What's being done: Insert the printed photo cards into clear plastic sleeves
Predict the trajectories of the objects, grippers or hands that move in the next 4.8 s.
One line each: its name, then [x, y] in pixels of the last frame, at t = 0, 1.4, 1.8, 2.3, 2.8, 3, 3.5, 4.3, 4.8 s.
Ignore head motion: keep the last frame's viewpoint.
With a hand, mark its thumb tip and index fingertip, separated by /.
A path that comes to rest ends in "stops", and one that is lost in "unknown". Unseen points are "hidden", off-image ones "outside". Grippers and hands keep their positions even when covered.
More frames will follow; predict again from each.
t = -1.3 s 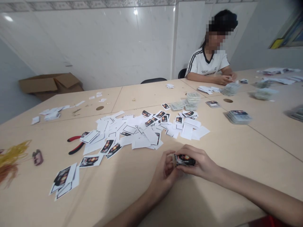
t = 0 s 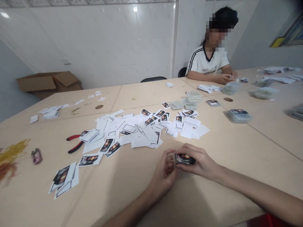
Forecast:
right hand: [180, 166]/[175, 155] [180, 166]/[175, 157] [181, 166]/[175, 158] [181, 160]/[175, 155] [181, 160]/[175, 155] [181, 160]/[176, 155] stops

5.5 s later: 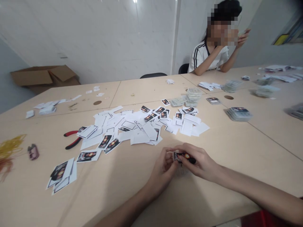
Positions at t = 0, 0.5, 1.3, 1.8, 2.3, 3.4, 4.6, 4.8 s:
left hand: [180, 161]/[179, 153] [179, 162]/[178, 154] [181, 163]/[179, 154] [181, 162]/[179, 155] [177, 159]/[178, 155] [184, 168]/[179, 150] stops

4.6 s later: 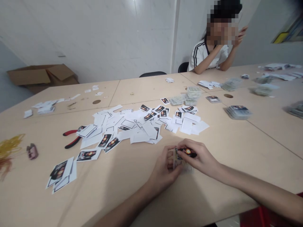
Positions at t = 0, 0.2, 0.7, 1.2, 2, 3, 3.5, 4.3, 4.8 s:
printed photo card: [187, 152] [187, 152] [187, 152] [186, 153] [186, 153] [185, 153] [184, 155] [180, 157] [177, 155]
left hand: [185, 166]/[180, 149] [186, 166]/[180, 149] [185, 166]/[179, 149] [185, 166]/[179, 149] [186, 165]/[180, 150] [181, 159]/[179, 150] [177, 156]/[178, 151] [171, 151]/[174, 153] [166, 151]/[168, 152]
right hand: [182, 152]/[179, 151] [182, 152]/[178, 151] [182, 153]/[179, 152] [181, 152]/[178, 152] [181, 153]/[177, 152] [181, 154]/[177, 152] [181, 155]/[176, 154] [179, 157]/[170, 149] [181, 157]/[176, 140]

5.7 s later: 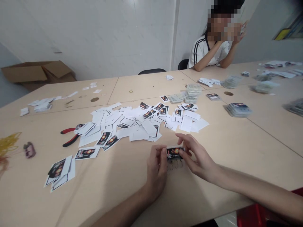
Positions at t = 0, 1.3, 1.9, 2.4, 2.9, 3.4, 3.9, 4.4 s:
printed photo card: [175, 153] [175, 152] [174, 152] [174, 152] [173, 151] [174, 152] [169, 144] [169, 147]
clear plastic case: [175, 158] [175, 157] [174, 158] [174, 157] [173, 156] [174, 157] [172, 150] [175, 145]
left hand: [164, 151]/[166, 150] [165, 150]/[166, 149] [165, 151]/[167, 150] [166, 151]/[167, 150] [163, 149]/[164, 149] [164, 149]/[165, 150] [161, 146]/[160, 144] [176, 153]/[163, 137]
right hand: [182, 151]/[176, 137] [181, 149]/[174, 135] [178, 149]/[175, 135] [177, 149]/[175, 135] [176, 148]/[174, 145] [176, 149]/[177, 152] [175, 158]/[170, 149] [180, 139]/[178, 139]

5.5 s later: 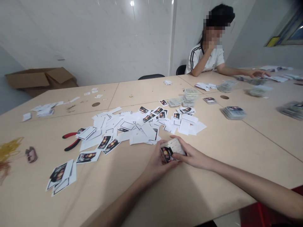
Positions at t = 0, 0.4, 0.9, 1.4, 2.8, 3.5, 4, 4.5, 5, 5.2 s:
printed photo card: [167, 153] [168, 154] [167, 155] [168, 156] [169, 158] [168, 153] [169, 157] [171, 155] [176, 150] [172, 154]
left hand: [178, 162]/[171, 145] [178, 165]/[173, 144] [179, 163]/[171, 148] [178, 168]/[174, 149] [176, 160]/[173, 151] [174, 155]/[170, 146] [177, 159]/[175, 152] [172, 152]/[174, 144] [175, 155]/[176, 147] [177, 157]/[174, 147]
right hand: [174, 156]/[170, 137] [175, 156]/[170, 143] [175, 157]/[171, 144] [176, 158]/[172, 147] [176, 166]/[170, 142] [172, 162]/[174, 138] [177, 162]/[169, 142] [178, 155]/[169, 140] [179, 144]/[173, 138] [177, 153]/[170, 144]

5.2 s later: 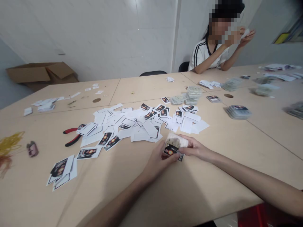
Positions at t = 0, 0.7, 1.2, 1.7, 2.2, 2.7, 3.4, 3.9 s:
printed photo card: [174, 152] [178, 154] [181, 151] [179, 147] [180, 150] [182, 150] [182, 152] [180, 155]
left hand: [179, 155]/[176, 145] [176, 150]/[178, 156] [174, 150]/[181, 162] [173, 150]/[179, 161] [180, 159]/[181, 169] [180, 163]/[181, 167] [176, 154]/[182, 171] [175, 154]/[181, 170]
right hand: [179, 151]/[171, 142] [182, 145]/[178, 149] [181, 137]/[180, 146] [178, 151]/[172, 138] [180, 155]/[172, 143] [174, 156]/[173, 146] [177, 150]/[176, 150] [179, 143]/[179, 153]

